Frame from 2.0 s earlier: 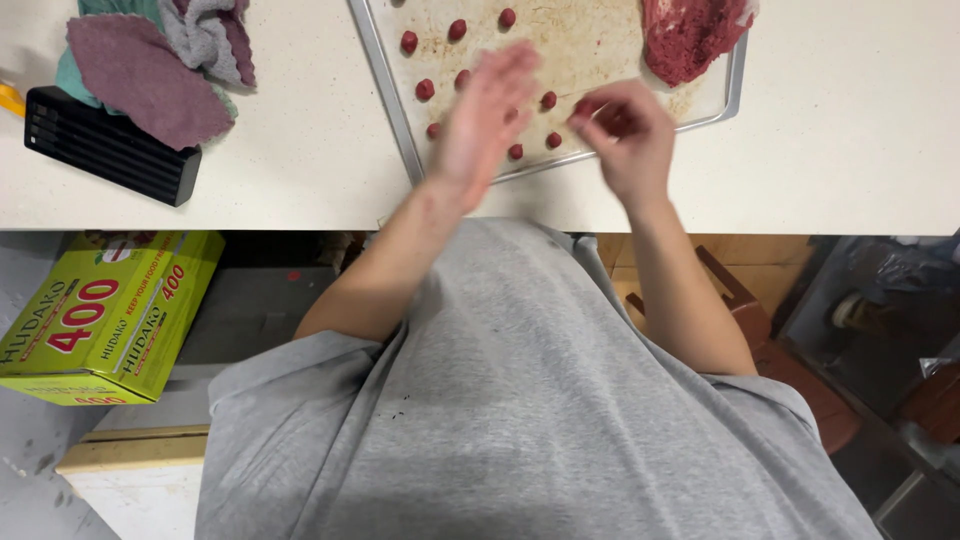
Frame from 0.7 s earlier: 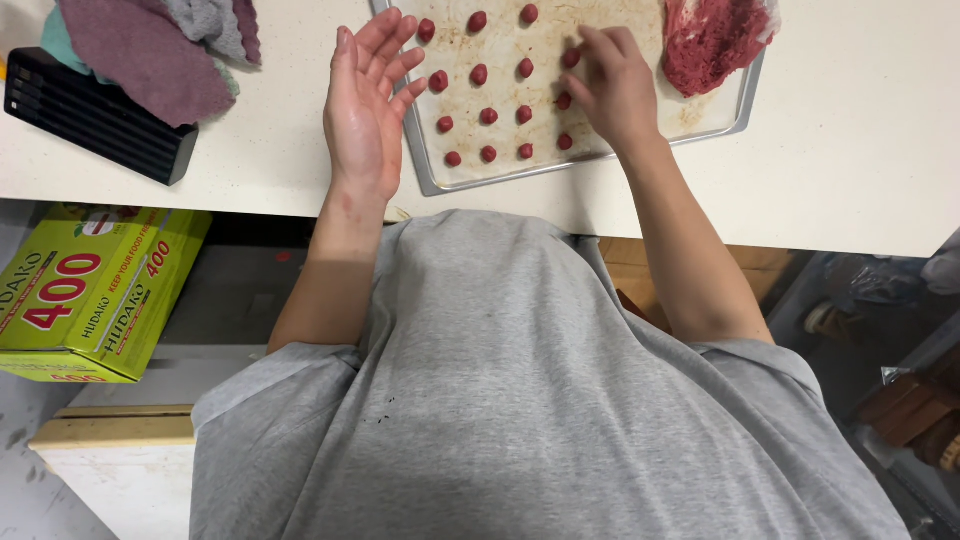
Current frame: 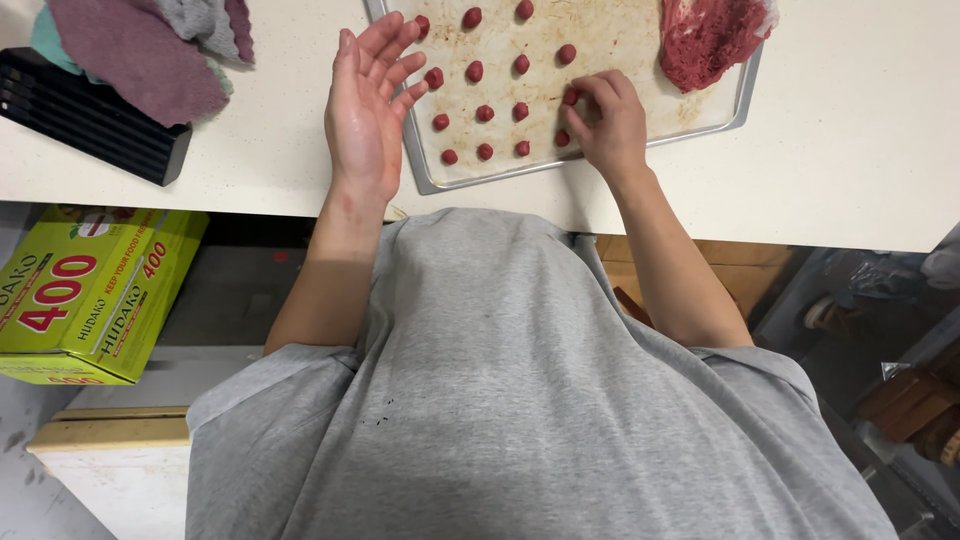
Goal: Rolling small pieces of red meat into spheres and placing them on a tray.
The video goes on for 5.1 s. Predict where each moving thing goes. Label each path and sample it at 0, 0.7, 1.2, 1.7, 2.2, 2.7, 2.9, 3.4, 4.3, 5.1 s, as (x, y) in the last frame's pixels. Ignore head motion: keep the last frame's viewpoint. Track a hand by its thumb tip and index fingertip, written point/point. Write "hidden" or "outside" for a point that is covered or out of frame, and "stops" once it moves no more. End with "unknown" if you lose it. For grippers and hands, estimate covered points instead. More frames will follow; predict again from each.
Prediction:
small red meatball: hidden hidden hidden hidden hidden (575, 170) (588, 184) (616, 195) (645, 204) hidden
left hand: (345, 46)/(402, 19) (361, 41)/(416, 17) (364, 38)/(423, 24) (351, 52)/(407, 36) (372, 63)/(425, 44) (555, 81)/(634, 76) (589, 103)/(652, 103) (601, 103)/(647, 100) (630, 112)/(721, 104) (636, 89)/(706, 30)
right hand: (571, 111)/(577, 88) (570, 149)/(573, 133) (643, 108)/(659, 91) (706, 72)/(711, 48) (723, 43)/(730, 42) (578, 192)/(583, 164) (582, 195)/(593, 176) (639, 222)/(662, 202) (705, 236)/(716, 219) (717, 315)/(702, 156)

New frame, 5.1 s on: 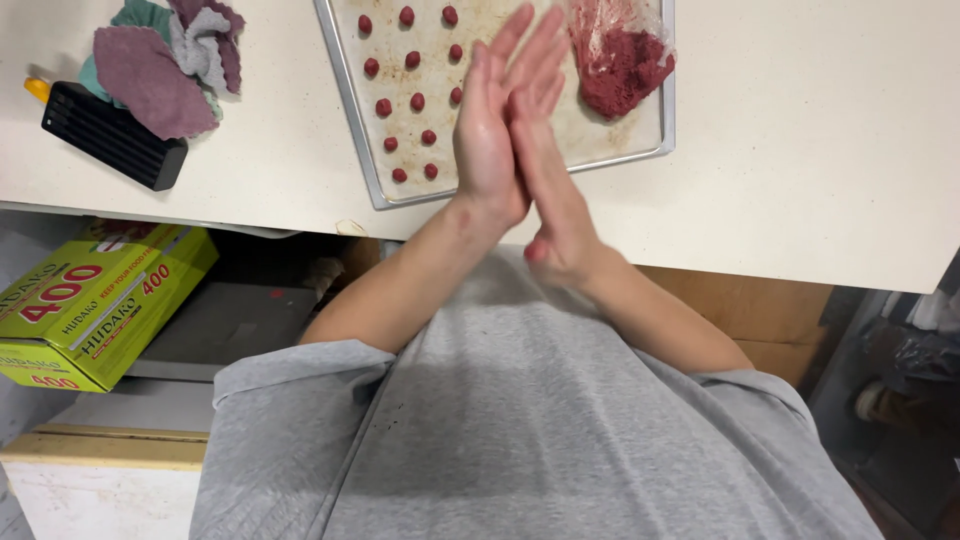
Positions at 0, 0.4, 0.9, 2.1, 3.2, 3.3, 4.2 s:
small red meatball: hidden hidden (527, 170) (494, 162) (481, 43) (478, 45) (474, 36)
left hand: (487, 58)/(542, 17) (478, 72)/(539, 22) (481, 70)/(528, 18) (435, 54)/(492, 31) (316, 60)/(361, 29) (317, 61)/(362, 30) (335, 76)/(386, 45)
right hand: (556, 218)/(529, 90) (563, 270)/(542, 103) (558, 217)/(549, 76) (481, 189)/(487, 114) (483, 51)/(474, 19) (482, 54)/(474, 21) (642, 97)/(643, 96)

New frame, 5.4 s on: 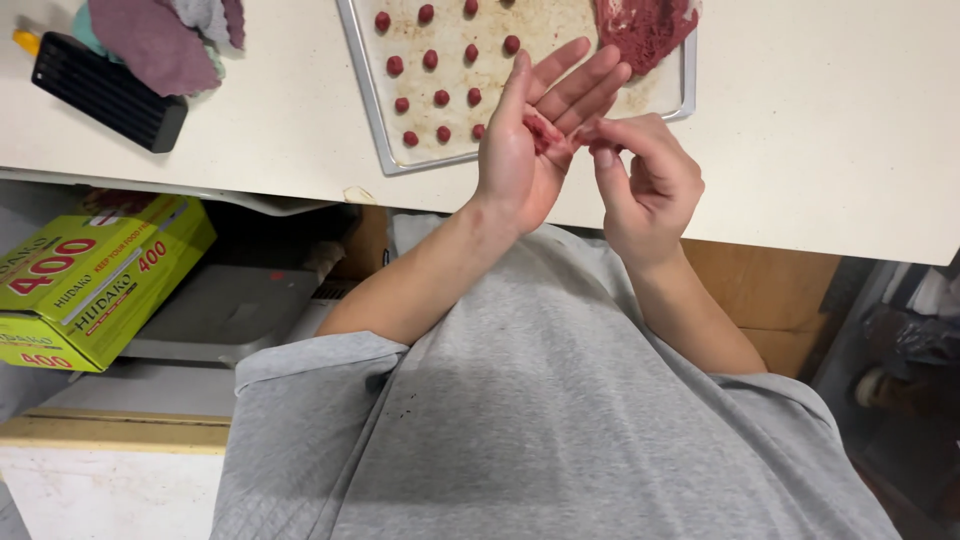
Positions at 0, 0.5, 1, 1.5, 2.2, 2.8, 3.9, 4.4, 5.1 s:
small red meatball: (543, 133) (486, 90) (427, 49) (437, 13) (532, 74) (630, 136) (526, 60) (502, 46) (505, 32)
left hand: (518, 57)/(580, 38) (455, 12)/outside outside outside outside outside outside outside outside
right hand: (585, 146)/(586, 121) (493, 105)/(493, 81) (644, 4)/outside (608, 57)/(622, 14) (555, 101)/outside (637, 155)/(640, 80) (536, 59)/(529, 40) (512, 42)/(511, 5) (506, 35)/outside

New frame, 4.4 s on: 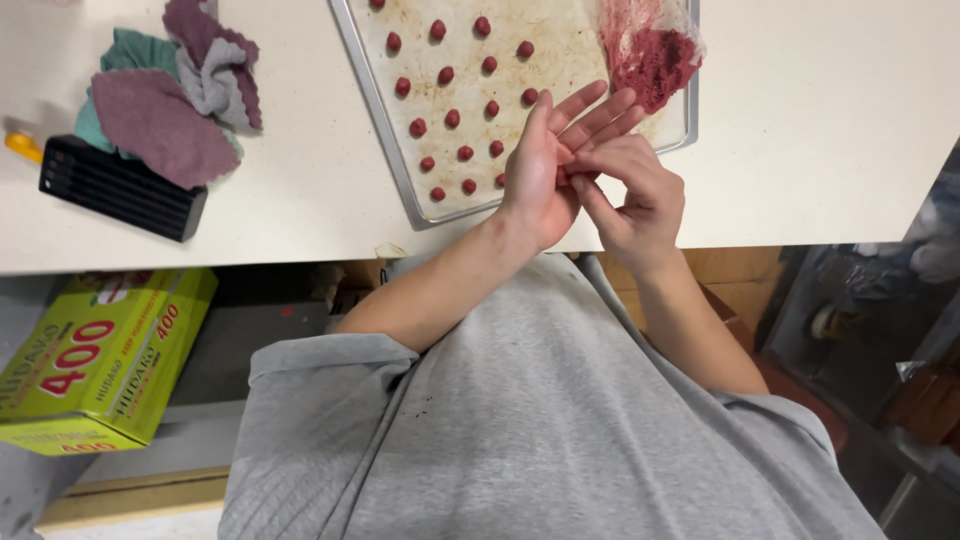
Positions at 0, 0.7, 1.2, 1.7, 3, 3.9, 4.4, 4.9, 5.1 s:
small red meatball: (564, 175) (566, 167) (610, 185) hidden hidden (508, 110) (516, 15) stops
left hand: (544, 93)/(608, 86) (543, 91)/(614, 76) (610, 124)/(663, 112) (648, 193)/(666, 119) (466, 77)/(508, 36) (437, 13)/outside (333, 22)/outside stops
right hand: (577, 178)/(582, 158) (574, 176)/(588, 157) (682, 225)/(682, 207) (686, 269)/(648, 147) (526, 189)/(472, 65) (498, 104)/(505, 71) (507, 16)/outside outside outside

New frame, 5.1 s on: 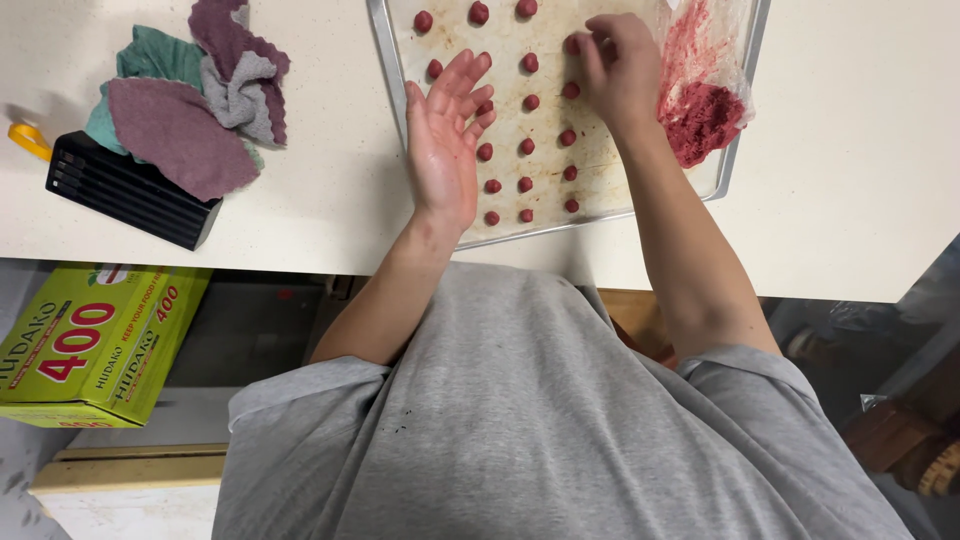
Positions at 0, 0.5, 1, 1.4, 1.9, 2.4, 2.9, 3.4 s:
small piece of red meat: hidden hidden hidden hidden (626, 246) (656, 300) (694, 323) (704, 331)
left hand: (412, 88)/(473, 53) (446, 114)/(509, 80) (442, 149)/(506, 113) (427, 146)/(493, 106) (613, 181)/(681, 178) (655, 234)/(704, 225) (687, 253)/(710, 222) (702, 266)/(717, 237)
right hand: (586, 35)/(593, 25) (747, 138)/(749, 131) (711, 130)/(705, 122) (709, 128)/(707, 124) (614, 255)/(624, 240) (654, 316)/(671, 308) (731, 366)/(760, 355) (721, 380)/(734, 349)

